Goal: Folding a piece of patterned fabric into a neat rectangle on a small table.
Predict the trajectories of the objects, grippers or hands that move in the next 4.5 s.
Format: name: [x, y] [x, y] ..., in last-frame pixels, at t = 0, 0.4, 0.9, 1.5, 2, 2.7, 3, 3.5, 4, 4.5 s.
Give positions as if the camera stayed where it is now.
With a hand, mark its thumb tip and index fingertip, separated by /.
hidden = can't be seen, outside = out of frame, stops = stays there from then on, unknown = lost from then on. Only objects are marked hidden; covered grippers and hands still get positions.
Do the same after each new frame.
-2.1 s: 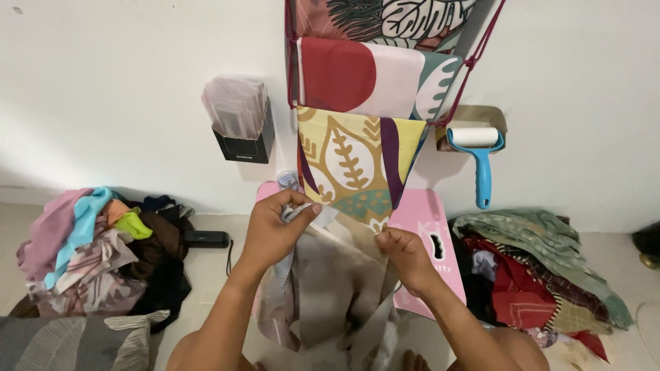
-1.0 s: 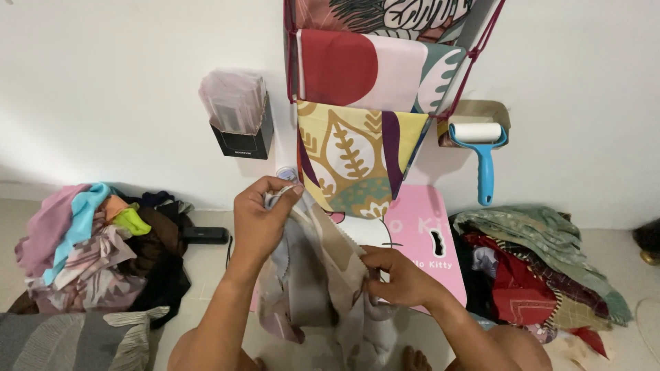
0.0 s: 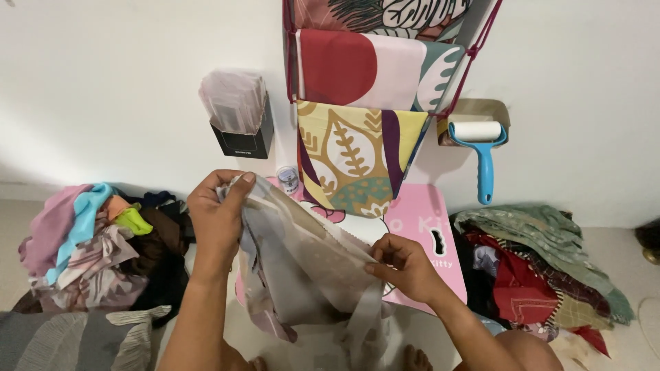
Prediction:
grey-beige patterned fabric: [309, 266] [309, 271] [311, 274] [312, 278] [296, 272] [314, 287] [323, 284] [345, 312] [340, 283] [346, 283]
left hand: [248, 179]/[249, 181] [256, 197]/[257, 197] [262, 202]/[263, 201] [253, 219]/[248, 214] [185, 186]/[184, 193] [195, 263]/[192, 254] [233, 235]/[232, 234] [362, 266]/[366, 229] [353, 225]/[353, 219] [363, 199]/[368, 194]
right hand: [369, 271]/[375, 264] [371, 259]/[371, 256] [360, 259]/[365, 255] [372, 266]/[356, 248] [378, 253]/[369, 251] [429, 259]/[430, 235] [429, 237]/[432, 232] [379, 258]/[380, 249] [374, 255]/[378, 246] [372, 240]/[371, 219]

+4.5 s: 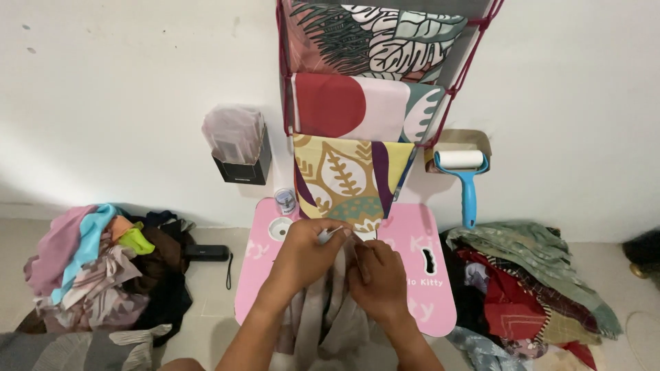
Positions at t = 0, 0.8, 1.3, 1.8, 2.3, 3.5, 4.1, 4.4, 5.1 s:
grey-beige patterned fabric: [330, 309] [308, 292] [309, 294] [305, 282] [322, 294] [351, 327] [352, 323] [357, 318] [356, 323]
left hand: [344, 234]/[349, 229] [265, 195]/[270, 191] [209, 202]/[216, 196] [189, 208]/[195, 202] [240, 242]/[230, 227] [364, 276]/[370, 265] [359, 274]/[361, 265] [357, 267]/[358, 258] [368, 281]/[374, 256]
right hand: [356, 267]/[354, 247] [398, 334]/[393, 333] [437, 291]/[427, 276] [428, 265]/[432, 261] [436, 278]/[434, 267] [395, 288]/[389, 278] [403, 289]/[392, 281] [403, 289]/[391, 280] [384, 276]/[385, 271]

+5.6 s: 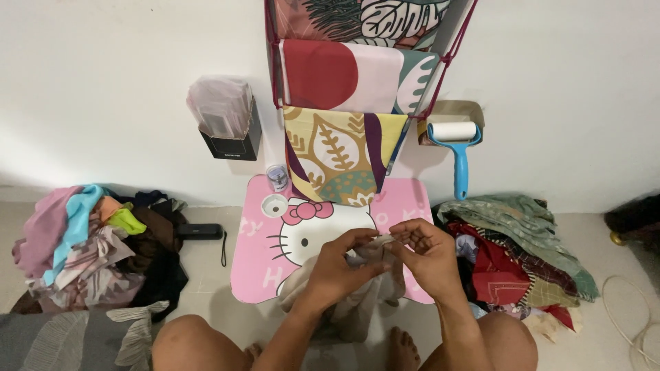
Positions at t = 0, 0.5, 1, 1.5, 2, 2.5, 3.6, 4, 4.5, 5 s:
grey-beige patterned fabric: [356, 304] [355, 297] [359, 297] [368, 295] [372, 292] [359, 292] [361, 286] [343, 300] [355, 298] [355, 303]
left hand: [379, 267]/[377, 236] [375, 255]/[373, 252] [375, 254]/[376, 250] [372, 267]/[369, 268] [368, 261]/[371, 263] [355, 249]/[360, 256] [308, 214]/[331, 207] [339, 251]/[326, 215] [364, 264]/[365, 245] [360, 267]/[364, 256]
right hand: [391, 248]/[392, 232] [394, 251]/[395, 238] [395, 251]/[398, 245] [409, 246]/[414, 238] [422, 240]/[426, 231] [419, 251]/[417, 246] [401, 250]/[400, 241] [354, 259]/[357, 259] [377, 256]/[375, 253] [378, 261]/[376, 257]

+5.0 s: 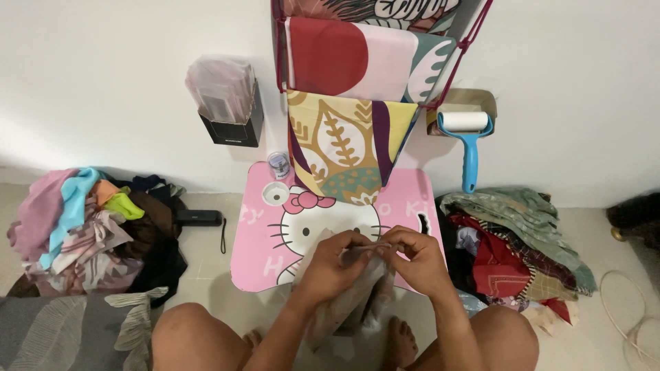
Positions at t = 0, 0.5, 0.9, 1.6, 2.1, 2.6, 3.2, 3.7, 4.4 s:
left hand: [364, 260]/[369, 249] [363, 251]/[369, 242] [366, 252]/[366, 248] [369, 251]/[371, 246] [369, 248]/[369, 246] [370, 246]/[370, 246] [370, 249]/[369, 247] [372, 247]/[374, 245] [359, 266]/[350, 268]
right hand: [382, 254]/[380, 250] [389, 250]/[388, 240] [382, 249]/[388, 234] [382, 252]/[384, 239] [387, 251]/[381, 242] [373, 255]/[374, 244] [371, 256]/[376, 239] [376, 250]/[376, 241] [396, 244]/[395, 241]

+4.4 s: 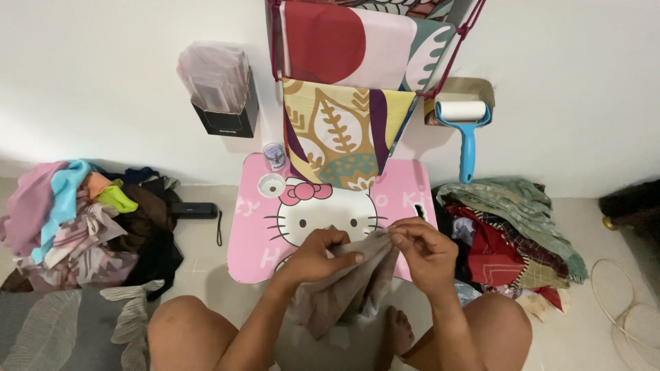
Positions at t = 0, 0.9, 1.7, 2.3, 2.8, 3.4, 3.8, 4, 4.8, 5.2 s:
grey-beige patterned fabric: [351, 286] [366, 266] [337, 257] [326, 258] [327, 261] [329, 260] [334, 263] [339, 261] [336, 264] [328, 262]
left hand: [357, 258]/[347, 260] [266, 275]/[254, 261] [204, 224]/[195, 227] [187, 220]/[180, 216] [184, 220]/[177, 213] [181, 225]/[180, 225] [189, 229]/[187, 215] [186, 228]/[187, 214] [164, 228]/[176, 214] [154, 229]/[167, 215]
right hand: [394, 236]/[392, 233] [530, 205]/[533, 199] [501, 217]/[506, 209] [494, 222]/[494, 217] [490, 227]/[495, 222] [503, 224]/[512, 211] [516, 227]/[519, 220] [529, 226]/[532, 219] [550, 235]/[557, 222] [548, 232]/[551, 228]

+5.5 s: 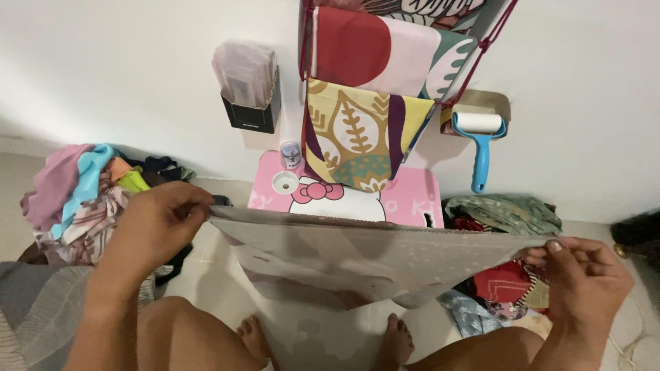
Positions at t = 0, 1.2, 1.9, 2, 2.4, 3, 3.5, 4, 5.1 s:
grey-beige patterned fabric: [356, 258] [369, 259] [362, 261] [361, 261] [364, 262] [360, 260] [351, 291] [354, 272] [350, 313]
left hand: [198, 217]/[205, 205] [215, 232]/[223, 224] [200, 234]/[202, 230] [199, 235]/[206, 231] [200, 235]/[203, 229] [191, 232]/[191, 220] [127, 271]/[131, 224] [179, 220]/[186, 205] [136, 315]/[142, 297]
right hand: [558, 243]/[560, 241] [574, 235]/[580, 236] [586, 246]/[596, 243] [586, 245]/[597, 241] [582, 244]/[589, 239] [597, 251]/[610, 246] [650, 310]/[653, 296] [570, 245]/[576, 244] [617, 334]/[613, 336]

